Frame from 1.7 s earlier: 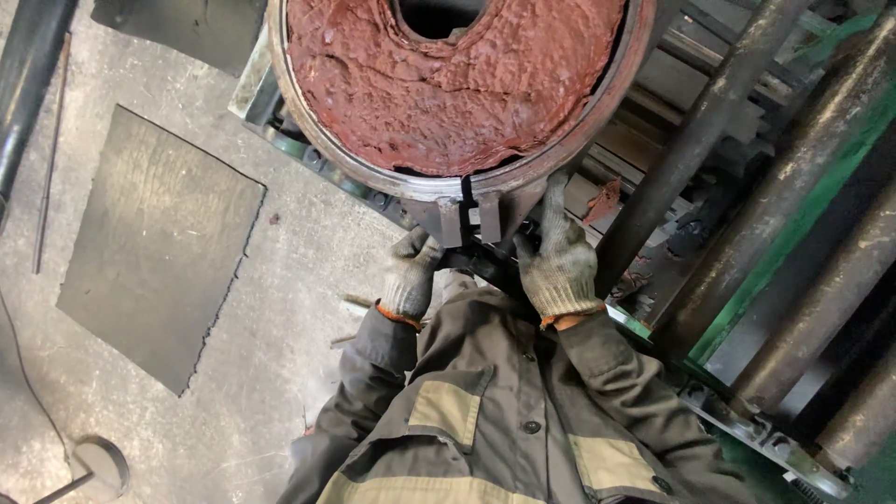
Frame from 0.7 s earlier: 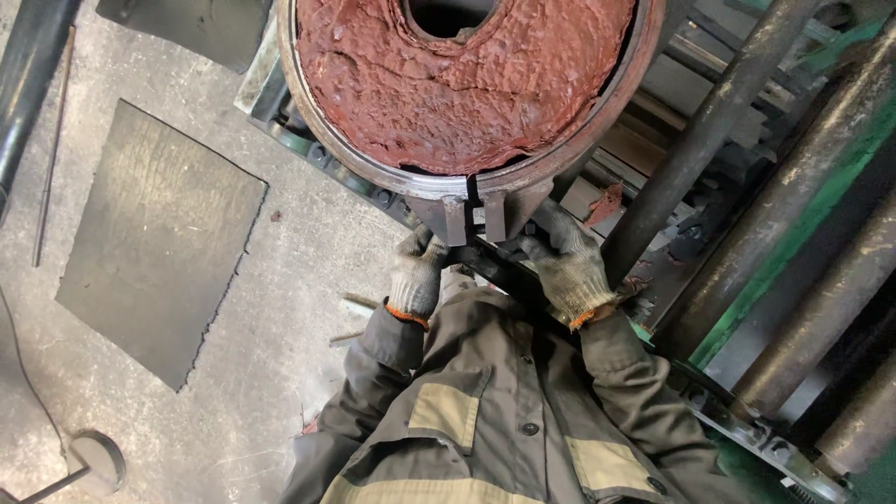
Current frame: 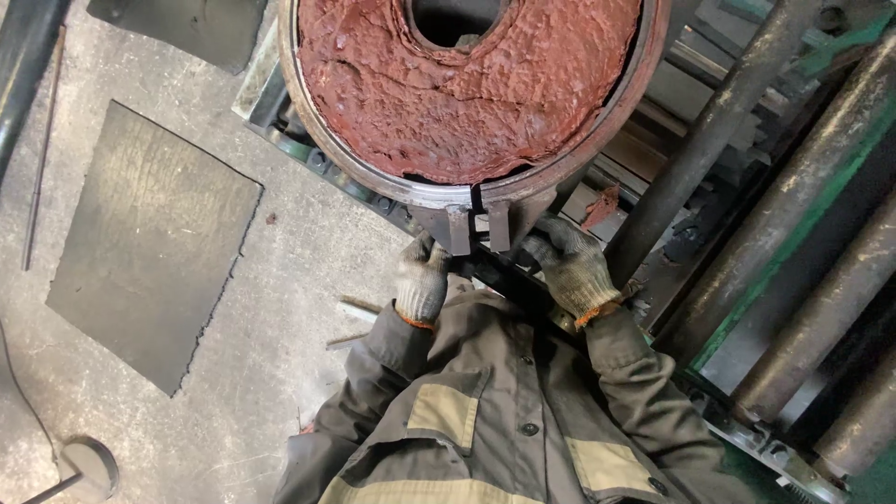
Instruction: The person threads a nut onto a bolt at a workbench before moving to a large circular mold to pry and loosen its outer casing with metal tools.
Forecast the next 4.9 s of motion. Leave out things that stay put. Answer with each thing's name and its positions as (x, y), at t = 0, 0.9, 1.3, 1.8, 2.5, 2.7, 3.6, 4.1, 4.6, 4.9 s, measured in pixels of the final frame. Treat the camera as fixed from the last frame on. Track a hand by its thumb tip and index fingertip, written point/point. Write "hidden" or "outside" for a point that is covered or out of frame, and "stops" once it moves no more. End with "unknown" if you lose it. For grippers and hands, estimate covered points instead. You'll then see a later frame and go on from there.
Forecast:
right hand: (529, 244)/(536, 219) (520, 230)/(527, 216) (527, 234)/(520, 223) (520, 238)/(530, 216) (527, 243)/(543, 210) (526, 227)/(541, 205) (537, 249)/(570, 198) (546, 241)/(575, 200) (551, 242)/(568, 205) (522, 238)/(550, 196)

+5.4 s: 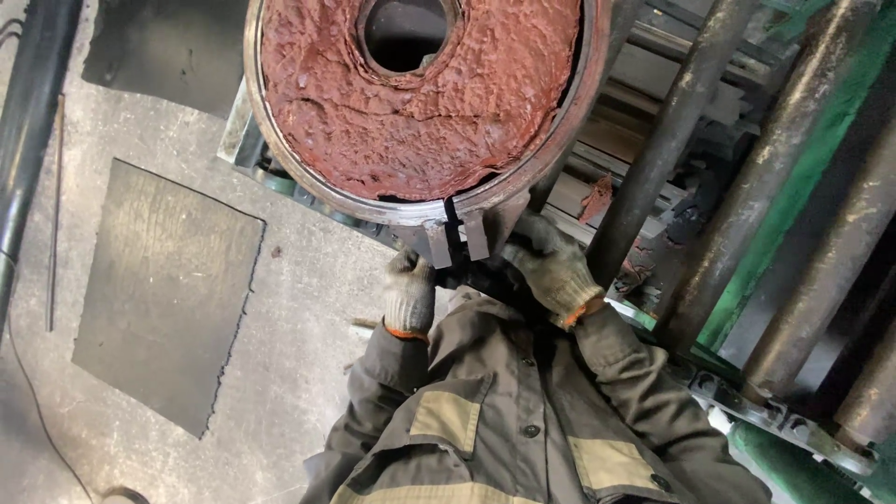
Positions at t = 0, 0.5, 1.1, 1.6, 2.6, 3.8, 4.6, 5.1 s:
left hand: (428, 255)/(435, 254) (429, 252)/(433, 239) (435, 265)/(437, 242) (436, 265)/(438, 244) (421, 266)/(414, 245) (480, 210)/(479, 187) (471, 214)/(475, 198) (462, 220)/(468, 207)
right hand: (507, 249)/(512, 218) (504, 247)/(511, 216) (504, 248)/(506, 236) (508, 246)/(513, 232) (489, 255)/(494, 241) (558, 197)/(568, 176) (554, 202)/(557, 198) (537, 215)/(546, 207)

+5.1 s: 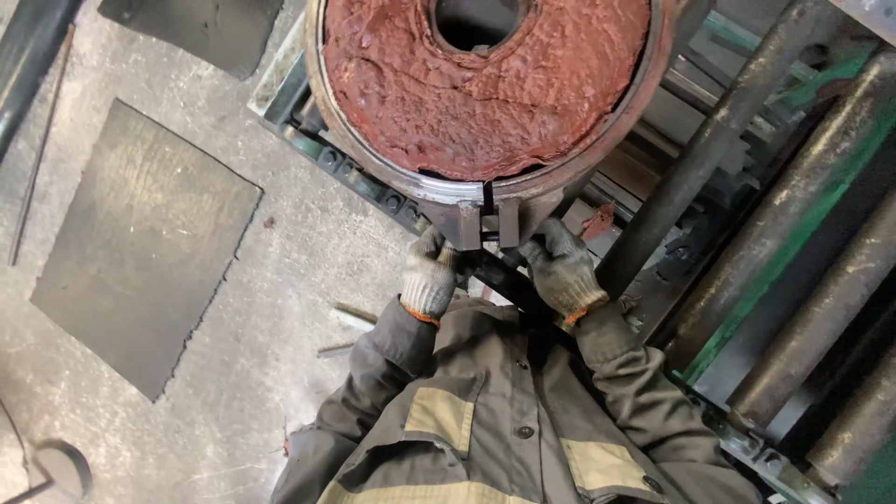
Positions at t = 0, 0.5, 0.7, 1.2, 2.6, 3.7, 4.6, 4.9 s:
left hand: (453, 240)/(460, 229) (438, 255)/(437, 245) (435, 261)/(433, 249) (444, 266)/(441, 251) (444, 272)/(445, 269) (471, 247)/(468, 220) (508, 212)/(505, 186) (512, 228)/(514, 205)
right hand: (525, 244)/(534, 238) (517, 253)/(521, 241) (516, 255)/(522, 243) (507, 258)/(511, 247) (518, 265)/(524, 257) (556, 267)/(559, 264) (601, 224)/(598, 216) (622, 235)/(623, 238)

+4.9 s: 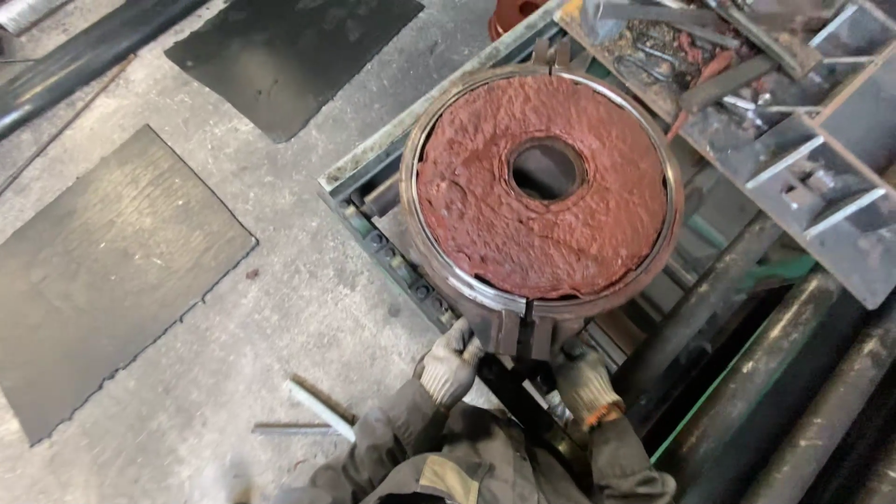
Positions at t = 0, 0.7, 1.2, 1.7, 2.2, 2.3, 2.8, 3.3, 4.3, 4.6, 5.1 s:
large round metal mold filled with red compound: (542, 196) (492, 231) (516, 204) (505, 212) (520, 199) (523, 198) (518, 195) (503, 195) (519, 178) stops
long knife with dark handle: (763, 36) (763, 36) (763, 36) (763, 36) (763, 36) (763, 36) (763, 36) (763, 36) (763, 36) (763, 36) (680, 32)
left hand: (481, 341)/(483, 321) (387, 287)/(348, 244) (430, 228)/(393, 189) (406, 184)/(401, 149) (444, 115)/(460, 81) (449, 117)/(462, 78) (456, 111)/(479, 76) (484, 87)/(521, 74) outside outside outside
right hand: (555, 356)/(555, 358) (636, 204)/(694, 164) (621, 155)/(651, 124) (621, 215)/(681, 197) (616, 243)/(690, 274) (616, 237)/(689, 266) (614, 253)/(680, 287) (563, 273)/(584, 303) (520, 104)/(567, 139) (493, 9)/(547, 36) (548, 20)/(571, 31)

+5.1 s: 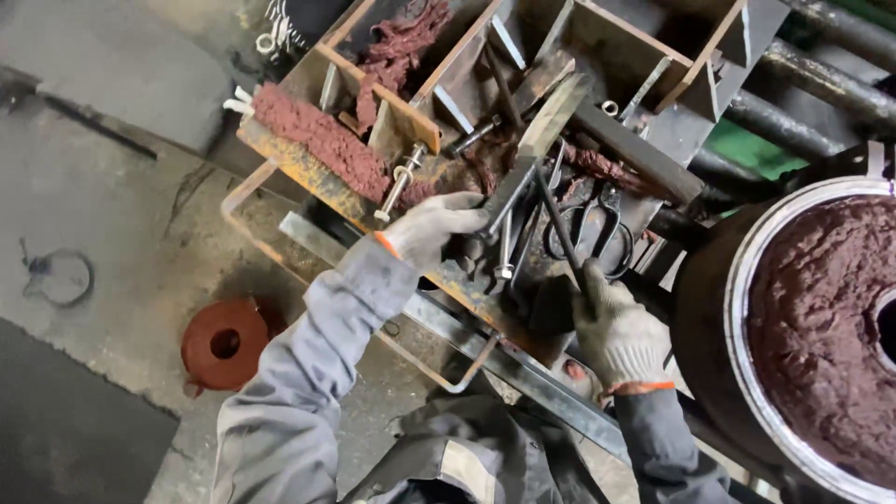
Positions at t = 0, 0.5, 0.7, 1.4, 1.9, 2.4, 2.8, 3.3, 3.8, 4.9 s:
long knife with dark handle: (532, 147) (402, 58) (392, 70) (422, 56) stops
long flat dark metal bar: (540, 179) (479, 175) (492, 186) stops
offset ring wrench: (529, 231) (529, 231) (529, 231) (569, 175) (663, 217) (812, 466) outside outside outside outside
dark open-ended wrench: hidden (528, 218) (528, 218) (545, 187) (610, 218) (668, 388) outside outside outside outside
left hand: (484, 214)/(492, 201) (364, 119)/(366, 101) (353, 107)/(359, 98) (408, 266)/(418, 254) (469, 305)/(456, 252) (566, 399)/(549, 308) (739, 490)/(690, 435) outside (628, 482)/(622, 416) (737, 480)/(723, 442)
right hand: (573, 295)/(585, 267) (426, 325)/(452, 267) (457, 287)/(501, 222) (530, 215)/(605, 180) (629, 172)/(632, 158) (663, 299)/(661, 282) (661, 442)/(694, 397) outside outside (856, 496)/outside

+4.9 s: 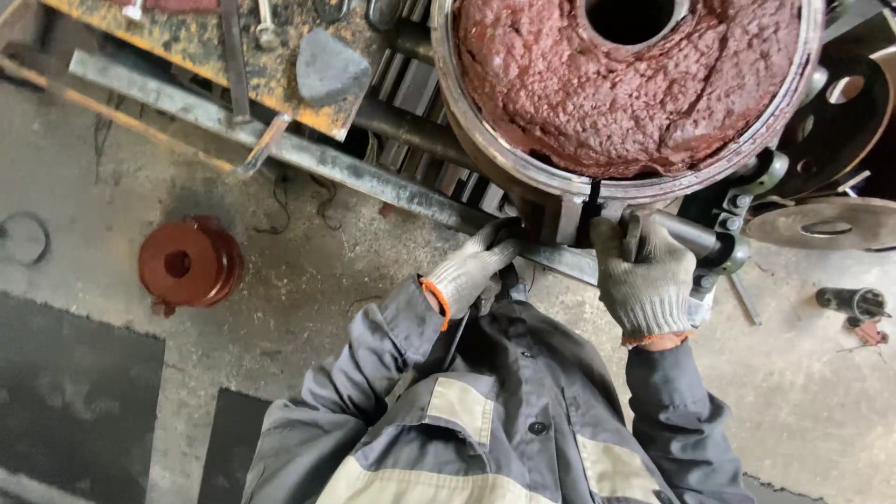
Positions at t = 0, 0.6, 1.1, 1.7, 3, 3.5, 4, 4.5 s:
offset ring wrench: (469, 311) (467, 332) (471, 320) (465, 321) (476, 319) (460, 296) (455, 295) (485, 316)
dark open-ended wrench: (633, 241) (655, 299) (578, 317) (582, 298) (578, 295) (604, 320) (639, 368) (586, 307)
left hand: (512, 247)/(518, 224) (517, 251)/(505, 217) (499, 259)/(482, 226) (507, 248)/(503, 243) (512, 250)/(512, 235) (473, 321)/(453, 273) (467, 319)/(448, 271) (517, 310)/(511, 286)
right hand: (599, 223)/(622, 251) (660, 241)/(632, 237) (573, 347)/(576, 311) (575, 324)/(593, 285) (574, 313)/(577, 277) (605, 270)/(600, 282) (623, 347)/(654, 297) (582, 318)/(587, 279)

